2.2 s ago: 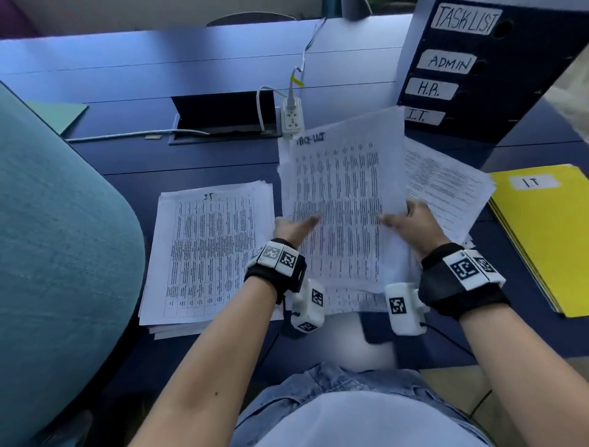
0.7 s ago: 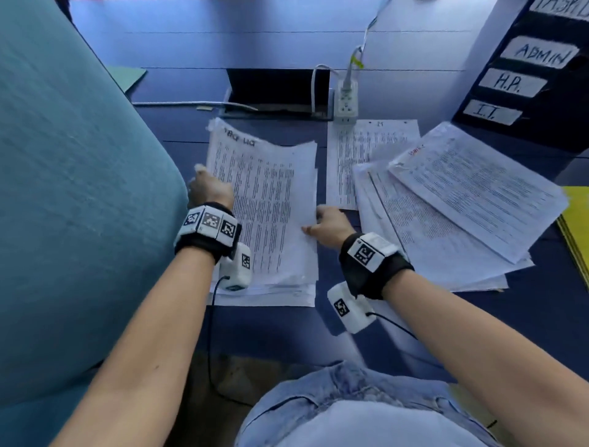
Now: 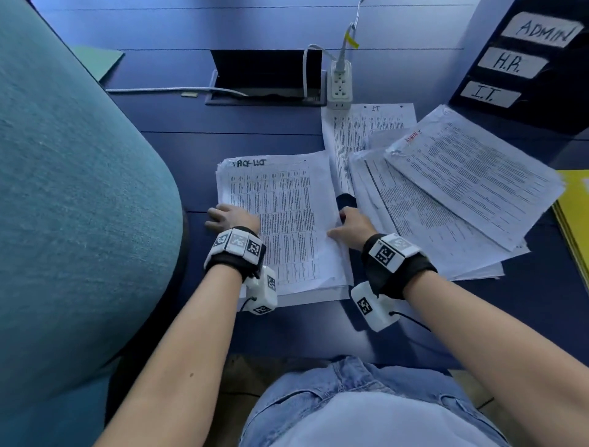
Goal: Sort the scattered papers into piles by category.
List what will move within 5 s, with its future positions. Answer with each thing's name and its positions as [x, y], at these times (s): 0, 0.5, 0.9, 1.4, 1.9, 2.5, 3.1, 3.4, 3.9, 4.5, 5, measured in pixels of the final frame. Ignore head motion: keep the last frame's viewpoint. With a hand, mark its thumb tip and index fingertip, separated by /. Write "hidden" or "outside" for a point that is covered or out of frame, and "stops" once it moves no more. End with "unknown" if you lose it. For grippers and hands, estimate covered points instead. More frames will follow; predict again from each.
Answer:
sheaf of papers headed Task List: [283, 221] [266, 227] [266, 227] [266, 227] [266, 227] [266, 227] [266, 227] [266, 227] hidden hidden hidden
sheaf of papers headed Admin in red: [460, 184] [453, 188] [452, 193] [449, 187] [450, 181] [535, 51] [477, 127] [466, 97] [293, 184] [291, 219] [279, 221]
left hand: [246, 218]/[216, 213] [368, 198]/[346, 184] [394, 199]/[358, 182] [384, 180]/[383, 178] [391, 167]/[383, 170] [451, 72]/[424, 63] [430, 135]/[414, 127] [406, 104]/[401, 106] [256, 169]/[244, 171] [270, 208]/[233, 164] [339, 207]/[319, 166]
right hand: [332, 231]/[336, 224] [439, 209]/[454, 180] [483, 186]/[478, 184] [446, 162]/[444, 185] [475, 190]/[480, 189] [568, 100]/outside [515, 150]/[526, 140] [507, 132]/[508, 123] [335, 201]/[341, 187] [338, 191]/[356, 180] [398, 173]/[444, 160]

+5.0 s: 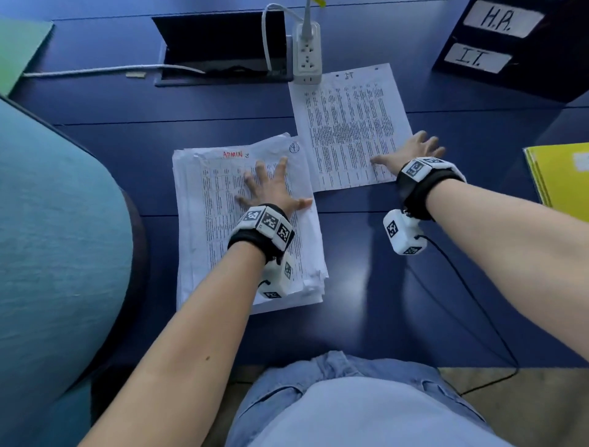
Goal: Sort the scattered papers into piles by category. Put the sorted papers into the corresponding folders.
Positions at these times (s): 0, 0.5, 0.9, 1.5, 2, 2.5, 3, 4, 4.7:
single hole-punched sheet headed IT: [352, 129] [336, 115] [296, 91] [247, 218] [289, 217] [351, 121] [369, 162] [367, 182] [340, 272]
thick stack of printed papers: [290, 302] [290, 302] [290, 302] [263, 301] [290, 242] [360, 146] [389, 180] [396, 219] [347, 298]
left hand: [309, 201]/[285, 156] [310, 200]/[285, 157] [204, 123]/[243, 152] [197, 228]/[178, 219] [262, 219]/[222, 225] [296, 129]/[249, 90] [334, 145]/[302, 105] [318, 148]/[297, 120] [312, 215]/[274, 222]
right hand: [373, 158]/[423, 140] [376, 143]/[374, 135] [352, 115]/[345, 112] [299, 219]/[316, 208] [323, 226]/[327, 213] [402, 143]/[444, 117] [405, 173]/[449, 151] [464, 136]/[477, 127] [381, 207]/[394, 189]

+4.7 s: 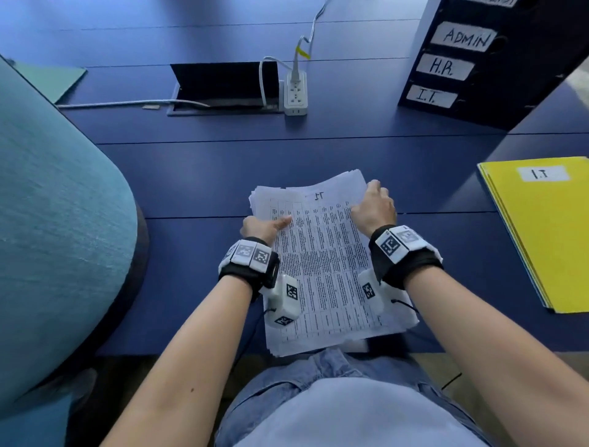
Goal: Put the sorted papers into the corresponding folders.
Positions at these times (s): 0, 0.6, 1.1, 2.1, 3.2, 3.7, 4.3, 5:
single hole-punched sheet headed IT: [324, 263] [323, 255] [323, 255] [278, 176] [210, 209] stops
left hand: [298, 211]/[265, 223] [305, 217]/[290, 181] [296, 210]/[288, 185] [239, 164]/[240, 168] [232, 215]/[208, 183] [289, 185]/[277, 154] [304, 214]/[303, 186] [306, 189]/[308, 186]
right hand: [358, 205]/[368, 192] [314, 198]/[313, 199] [309, 210]/[327, 173] [325, 152]/[352, 139] [246, 205]/[254, 195] [312, 163]/[307, 167] [325, 226]/[330, 179] [335, 206]/[327, 206]

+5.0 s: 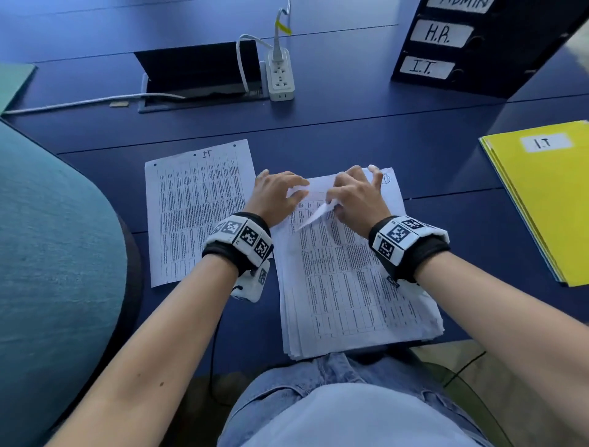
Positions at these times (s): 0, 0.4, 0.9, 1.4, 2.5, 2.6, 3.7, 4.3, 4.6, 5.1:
sheaf of papers headed Admin in red: [350, 263] [351, 266] [355, 266] [357, 265] [354, 268] [353, 268] [353, 274] stops
left hand: [307, 185]/[307, 181] [291, 189]/[292, 194] [293, 181]/[299, 177] [301, 201]/[297, 178] [298, 187]/[305, 178] [298, 188]/[302, 191] [309, 177]/[297, 189] [296, 189]/[300, 191] [296, 167]/[300, 182] [291, 185]/[307, 179]
right hand: [340, 200]/[330, 200] [334, 232]/[328, 228] [339, 224]/[329, 212] [335, 216]/[325, 203] [340, 208]/[324, 179] [342, 208]/[325, 166] [351, 235]/[336, 211] [337, 214]/[326, 172] [357, 234]/[341, 211] [337, 234]/[320, 212]

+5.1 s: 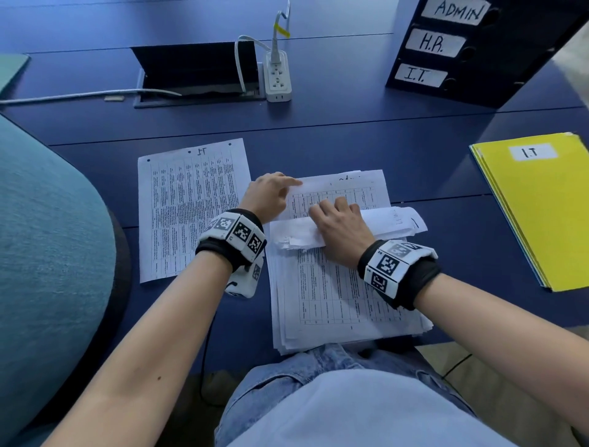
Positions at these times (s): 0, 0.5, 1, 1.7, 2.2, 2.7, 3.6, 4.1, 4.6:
left hand: [285, 185]/[301, 179] [291, 193]/[281, 210] [286, 183]/[291, 173] [293, 161]/[293, 187] [297, 183]/[296, 186] [303, 197]/[295, 193] [288, 185]/[290, 170] [284, 189]/[295, 173] [300, 177]/[291, 199]
right hand: [329, 235]/[313, 212] [331, 216]/[322, 210] [331, 237]/[312, 219] [338, 231]/[323, 211] [320, 233]/[306, 212] [320, 228]/[321, 188] [335, 228]/[319, 202] [328, 223]/[316, 180] [338, 232]/[324, 211]

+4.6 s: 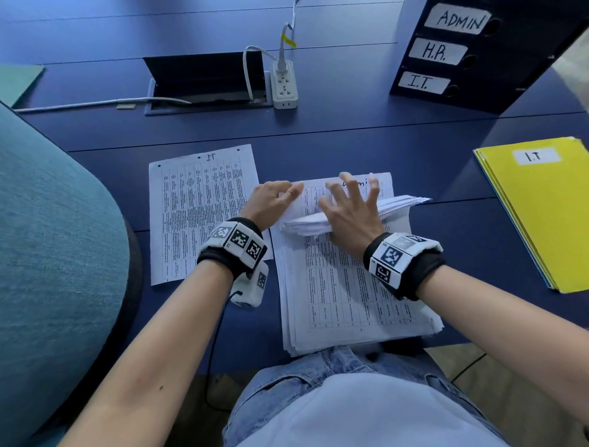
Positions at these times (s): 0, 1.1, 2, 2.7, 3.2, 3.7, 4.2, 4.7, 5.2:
sheaf of papers headed Admin in red: [352, 275] [353, 278] [351, 277] [352, 277] [353, 275] [353, 282] [354, 276] [352, 282] [348, 238]
left hand: [310, 180]/[299, 202] [292, 201]/[305, 183] [312, 189]/[300, 197] [300, 185]/[296, 179] [305, 194]/[308, 183] [296, 186]/[298, 172] [308, 190]/[311, 186] [291, 188]/[296, 177] [301, 167]/[308, 182]
right hand: [346, 234]/[332, 214] [334, 242]/[324, 222] [351, 246]/[333, 212] [349, 239]/[337, 222] [332, 221]/[329, 183] [348, 256]/[333, 241] [336, 221]/[326, 190] [347, 256]/[341, 253] [322, 170]/[346, 168]

